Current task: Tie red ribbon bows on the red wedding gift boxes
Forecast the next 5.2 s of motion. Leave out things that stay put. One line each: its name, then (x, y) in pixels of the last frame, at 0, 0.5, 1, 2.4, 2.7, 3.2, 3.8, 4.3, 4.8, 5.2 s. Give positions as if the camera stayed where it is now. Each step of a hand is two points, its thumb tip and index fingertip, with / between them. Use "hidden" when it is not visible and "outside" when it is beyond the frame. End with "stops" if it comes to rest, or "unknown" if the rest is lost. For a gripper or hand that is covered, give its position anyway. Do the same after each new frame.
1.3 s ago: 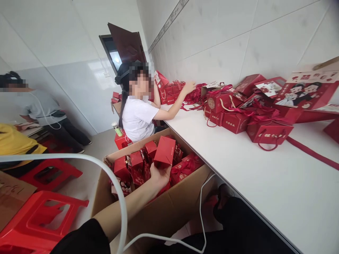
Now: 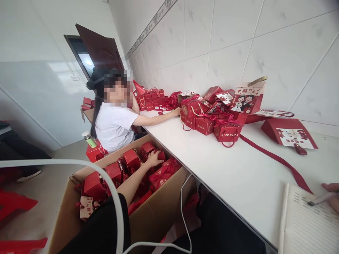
clear pen with black grip: hidden (331, 193) (331, 193) outside outside outside outside outside outside outside
lined notebook: (310, 224) (310, 224) (310, 224) (310, 224) (310, 224) outside outside stops
left hand: (163, 158)/(162, 152) (156, 153)/(154, 152) unknown

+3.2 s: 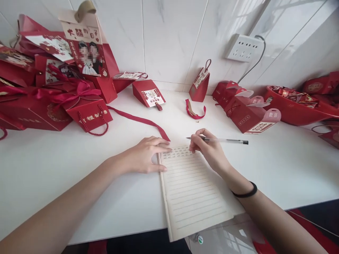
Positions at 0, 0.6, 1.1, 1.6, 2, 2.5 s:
clear pen with black grip: (218, 140) (207, 158) (205, 149) (206, 150) (206, 148) (207, 148)
lined notebook: (192, 192) (198, 186) stops
left hand: (166, 169)/(173, 152) (177, 171)/(175, 155) (177, 168)/(175, 153) stops
right hand: (192, 133)/(197, 138) (178, 152)/(186, 159) (176, 149)/(186, 158) (176, 154)/(185, 160) (177, 153)/(186, 161) (179, 154)/(188, 160)

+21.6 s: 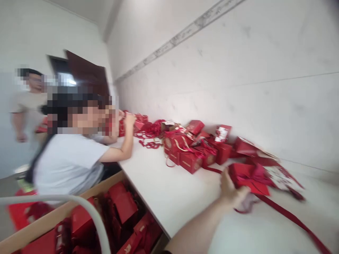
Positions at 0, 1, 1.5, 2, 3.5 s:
small red gift bag with ribbon bow and gold lettering: (250, 179) (246, 175) (244, 173) hidden (262, 222)

